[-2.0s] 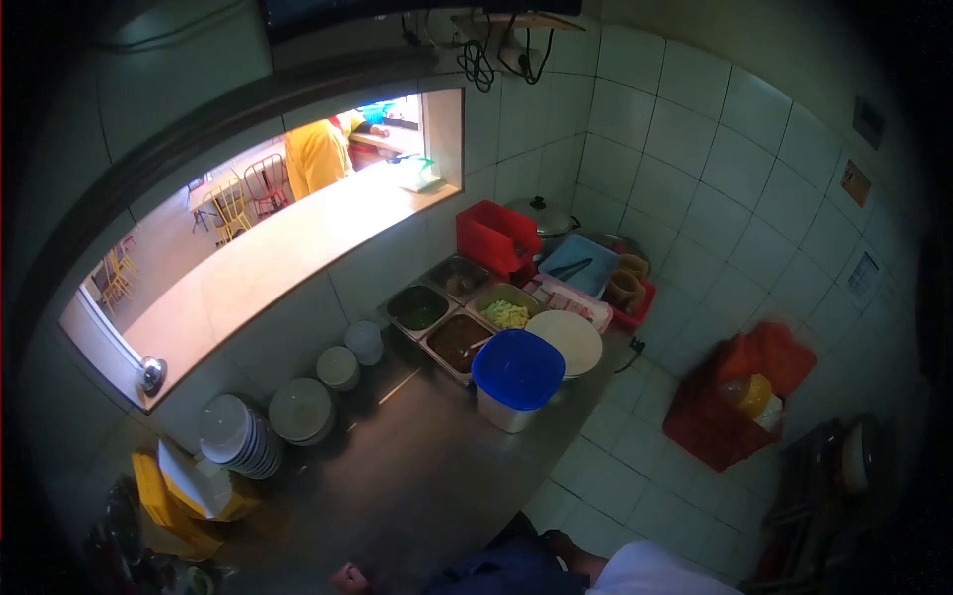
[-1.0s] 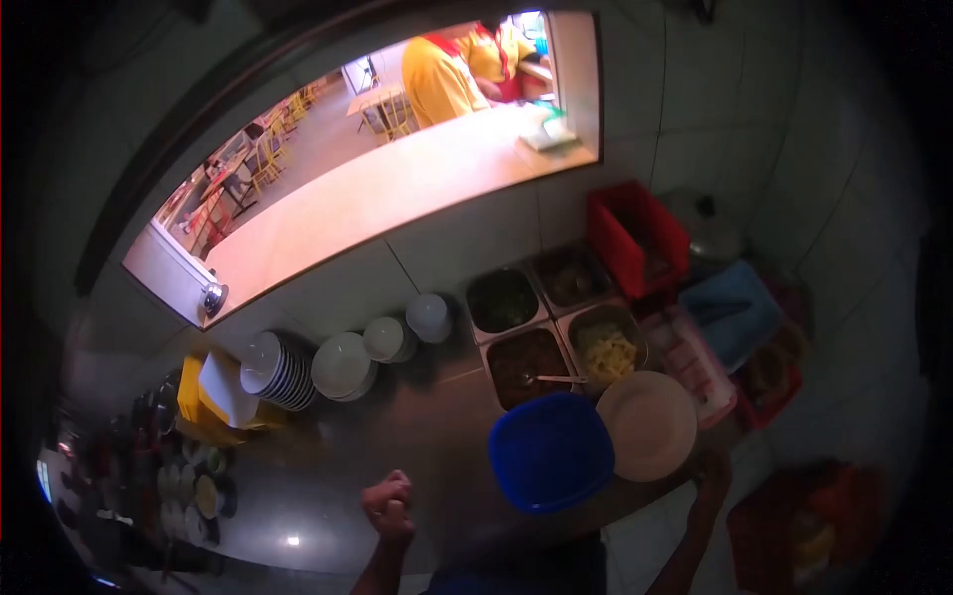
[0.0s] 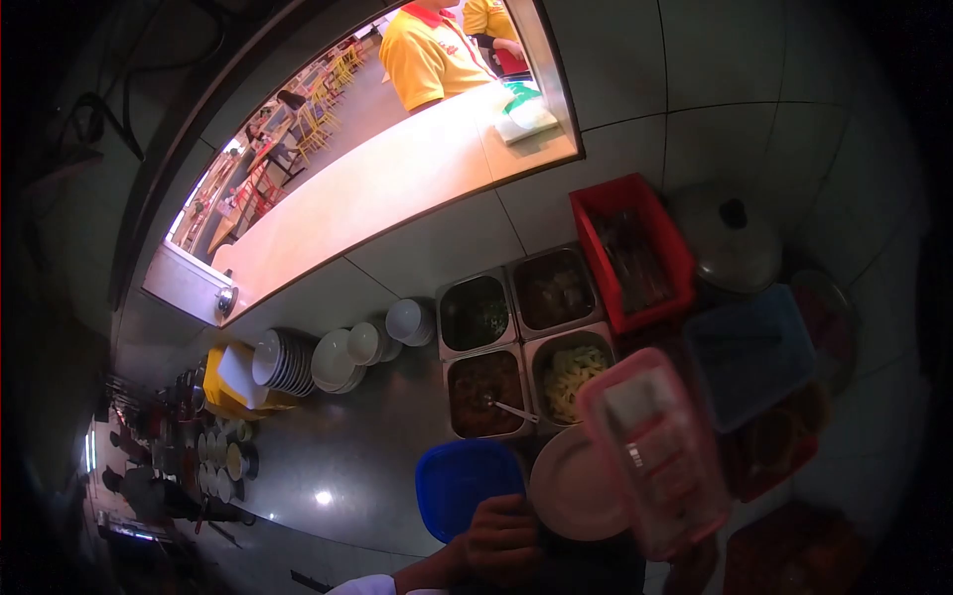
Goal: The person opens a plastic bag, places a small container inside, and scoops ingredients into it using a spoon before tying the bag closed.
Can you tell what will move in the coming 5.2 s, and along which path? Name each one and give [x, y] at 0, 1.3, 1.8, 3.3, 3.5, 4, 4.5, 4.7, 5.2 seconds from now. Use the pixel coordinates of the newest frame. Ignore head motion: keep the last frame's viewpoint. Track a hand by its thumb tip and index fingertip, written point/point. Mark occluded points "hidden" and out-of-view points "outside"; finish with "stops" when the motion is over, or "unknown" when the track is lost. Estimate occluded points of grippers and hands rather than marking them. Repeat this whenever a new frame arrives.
pink plastic tray with packets: [654, 451] [585, 476] [584, 477] stops
clear plastic bag: hidden hidden hidden [700, 467] [707, 466] [716, 478] [783, 515] [769, 540] [718, 538]
red-printed packet of plastic bags: hidden [671, 418] [671, 419] [690, 465] [688, 473] [690, 478] [705, 428] [707, 442] [730, 494]
left hand: [538, 547]/[535, 552] [564, 530]/[571, 534] [563, 534]/[577, 536] [681, 477]/[710, 442] [691, 456]/[712, 442] [697, 467]/[709, 451] [688, 436]/[697, 422] [690, 462]/[711, 443] [683, 528]/[720, 491]
right hand: [686, 542]/[683, 538] [681, 461]/[675, 456] [675, 474]/[679, 466] [704, 472]/[710, 462] [721, 471]/[727, 460] [748, 480]/[757, 472] [828, 558]/[829, 555] [847, 552]/[841, 553] [807, 492]/[805, 496]

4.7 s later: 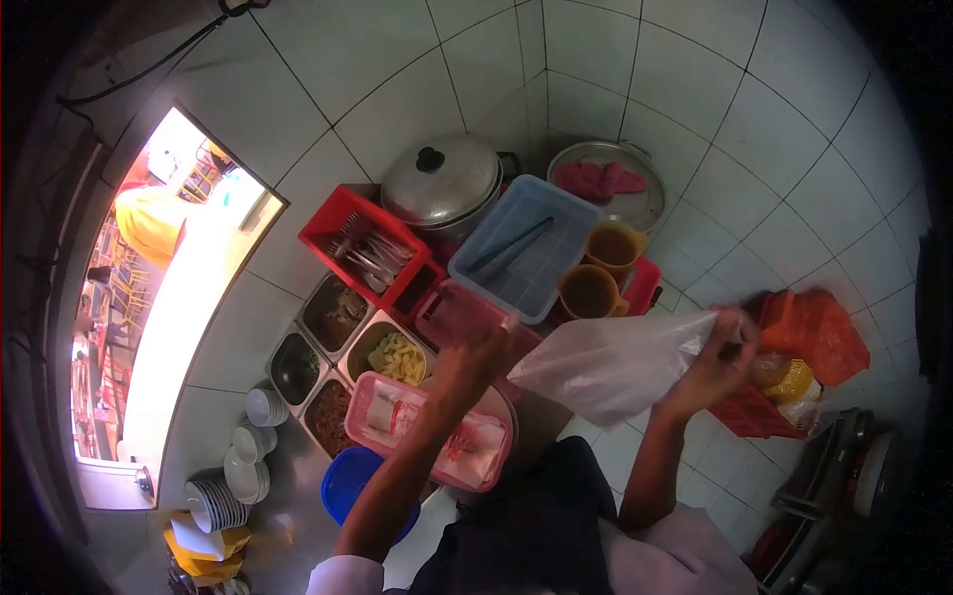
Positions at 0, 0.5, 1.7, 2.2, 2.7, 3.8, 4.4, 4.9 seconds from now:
clear plastic bag: [614, 364] [551, 396] [335, 500] [289, 570] [323, 593] [364, 552] [346, 566] [331, 567]
red-printed packet of plastic bags: [503, 335] [510, 364] stops
left hand: [503, 359]/[506, 333] [495, 409]/[480, 360] [279, 525]/[300, 525] [274, 585]/[280, 576] [325, 583]/[326, 578] [337, 567]/[336, 564] [350, 560]/[338, 553] [339, 573]/[337, 555]
right hand: [727, 312]/[725, 317] [630, 303]/[637, 307] [427, 460]/[437, 457] [302, 557]/[325, 551] [320, 579]/[322, 574] [366, 520]/[363, 512] [334, 561]/[337, 564] [326, 569]/[328, 568]

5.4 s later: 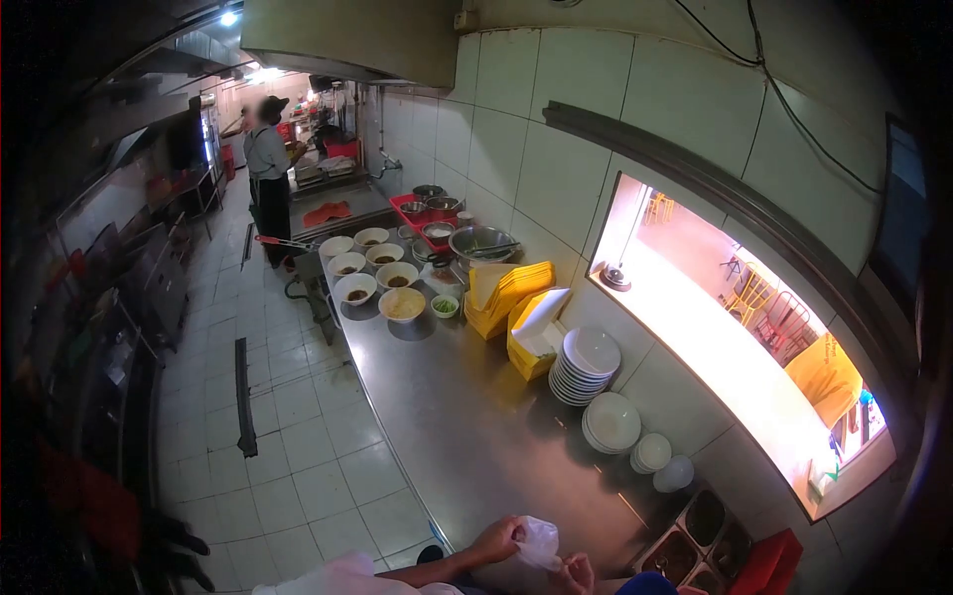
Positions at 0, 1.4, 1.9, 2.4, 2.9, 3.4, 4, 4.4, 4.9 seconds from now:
clear plastic bag: [538, 544] [547, 537] [529, 542] [543, 489] stops
left hand: [525, 545]/[525, 535] [538, 548]/[552, 534] [513, 530]/[525, 528] [549, 505]/[554, 488] [626, 520]/[636, 502] [663, 591]/outside outside outside outside
right hand: [566, 562]/[562, 559] [561, 565]/[569, 548] [543, 580]/[552, 562] outside outside outside outside outside outside

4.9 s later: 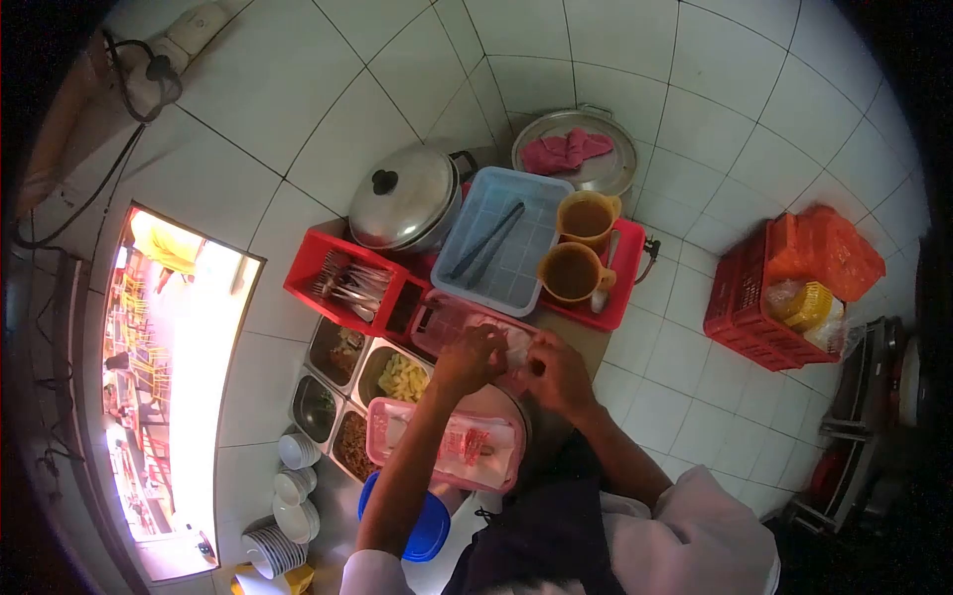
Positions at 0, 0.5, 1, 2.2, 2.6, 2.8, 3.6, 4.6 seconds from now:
clear plastic bag: [517, 350] [515, 350] [519, 358] [546, 397] [535, 398] [519, 385] [484, 308] [468, 395]
red-printed packet of plastic bags: [493, 338] [482, 333] [477, 334] [470, 335] [447, 345] stops
left hand: [502, 364]/[503, 349] [492, 356]/[490, 346] [509, 369]/[517, 347] [499, 355]/[507, 332] [530, 383]/[523, 367] [511, 366]/[505, 378] [440, 320]/[451, 326] [423, 346]/[406, 356]
right hand: [515, 375]/[529, 364] [542, 359]/[542, 347] [533, 359]/[532, 349] [587, 338]/[574, 341] [572, 318]/[573, 310] [554, 346]/[574, 292] [526, 313]/[540, 287] [558, 396]/[554, 385]

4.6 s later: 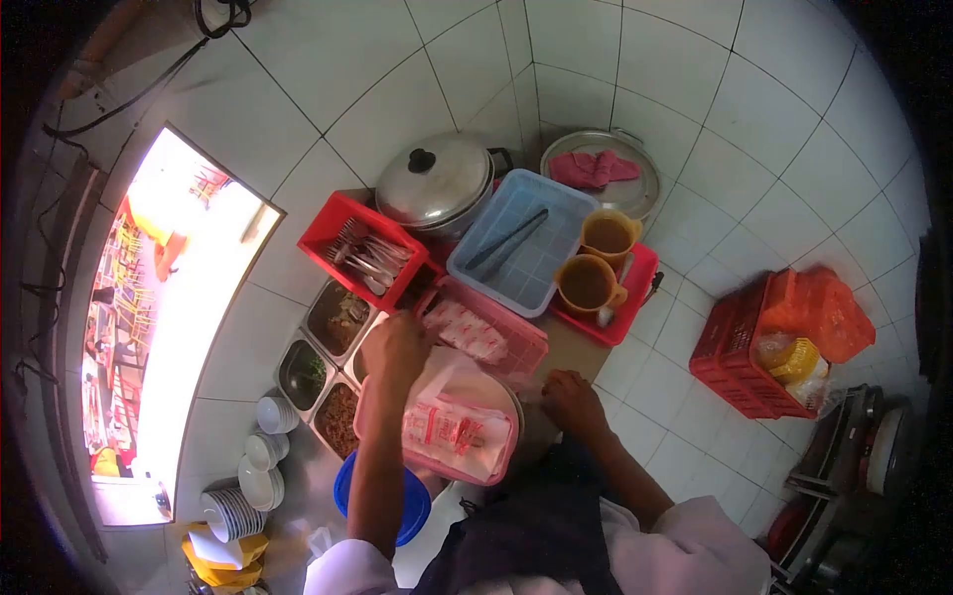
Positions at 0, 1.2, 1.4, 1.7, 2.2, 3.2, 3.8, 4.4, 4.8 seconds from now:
clear plastic bag: [469, 384] [508, 366] [502, 369] [400, 392] [340, 535] [376, 547] [372, 550] [371, 571] [371, 571]
left hand: [436, 327]/[417, 335] [485, 336]/[476, 321] [468, 333]/[458, 311] [308, 403]/[295, 383] outside/[297, 567] [360, 594]/[363, 589] [356, 592]/[356, 592] outside/[355, 587] outside/[357, 590]
right hand: [553, 401]/[551, 389] [514, 361]/[508, 348] [535, 358]/[531, 350] [449, 416]/[446, 403] [311, 540]/[305, 534] [369, 542]/[369, 537] [369, 541]/[378, 539] [364, 594]/[363, 588] outside

